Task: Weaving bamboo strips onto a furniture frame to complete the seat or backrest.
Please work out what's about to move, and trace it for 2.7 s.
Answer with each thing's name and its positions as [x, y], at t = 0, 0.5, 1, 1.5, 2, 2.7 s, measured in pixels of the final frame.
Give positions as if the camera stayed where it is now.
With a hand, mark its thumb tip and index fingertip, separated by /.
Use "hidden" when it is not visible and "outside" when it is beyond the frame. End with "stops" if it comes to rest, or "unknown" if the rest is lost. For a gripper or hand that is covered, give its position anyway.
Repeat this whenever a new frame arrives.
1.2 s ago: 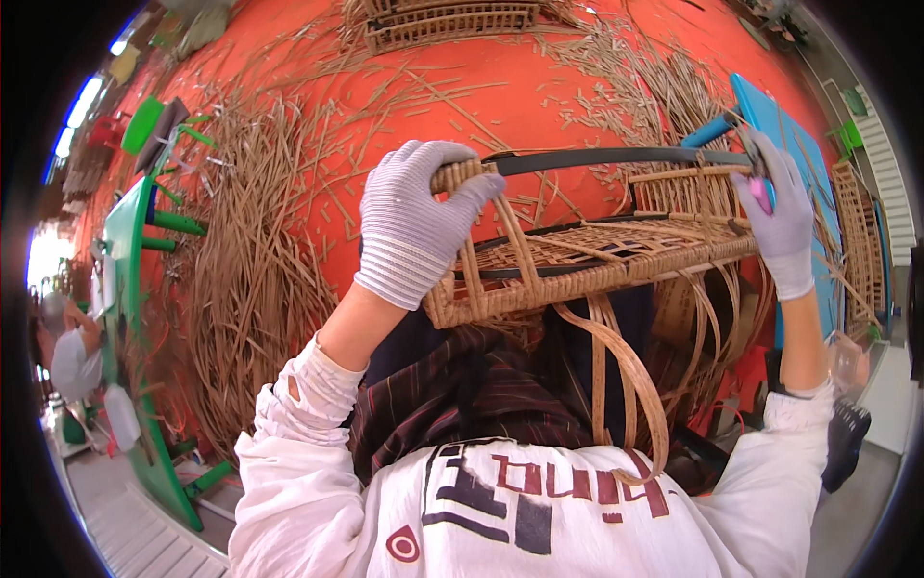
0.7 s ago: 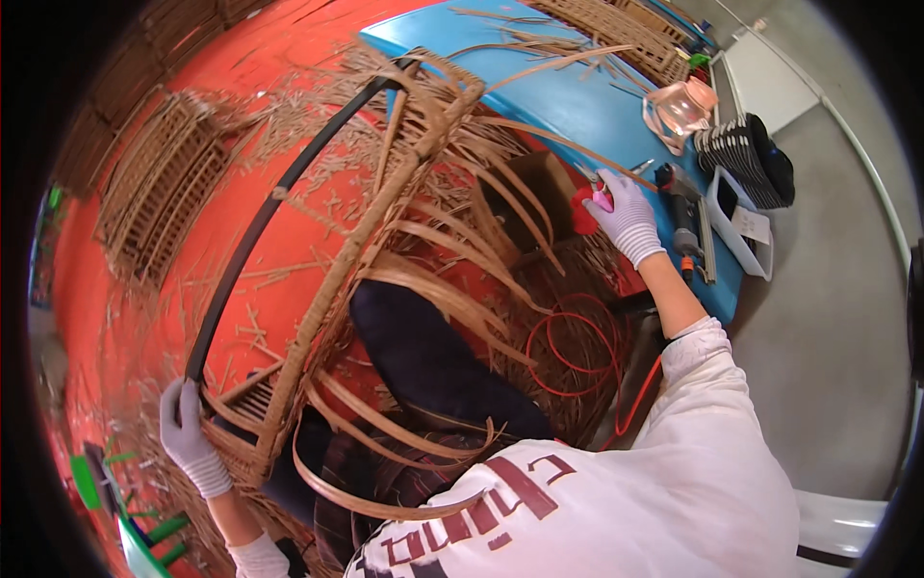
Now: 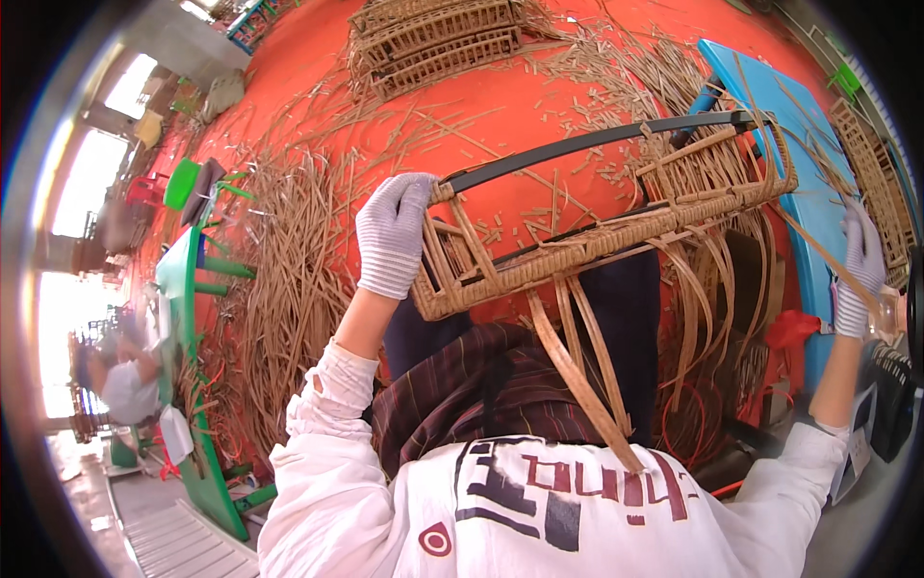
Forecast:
woven wicker frame with black metal bar: [599, 224] [565, 234] [569, 231] [596, 239] [584, 222] [608, 217]
long tan bamboo strip: [582, 387] [582, 387] [585, 352] [649, 295] [619, 319] [517, 249]
left hand: [421, 182]/[429, 183] [437, 199]/[442, 194] [436, 181]/[444, 177] [442, 184]/[447, 179] [432, 170]/[443, 171] [434, 180]/[443, 179]
right hand: [851, 219]/[852, 202] [526, 194]/[520, 175] [593, 309]/[545, 298] [820, 303]/[755, 274] [775, 273]/[719, 247] [499, 259]/[514, 245]

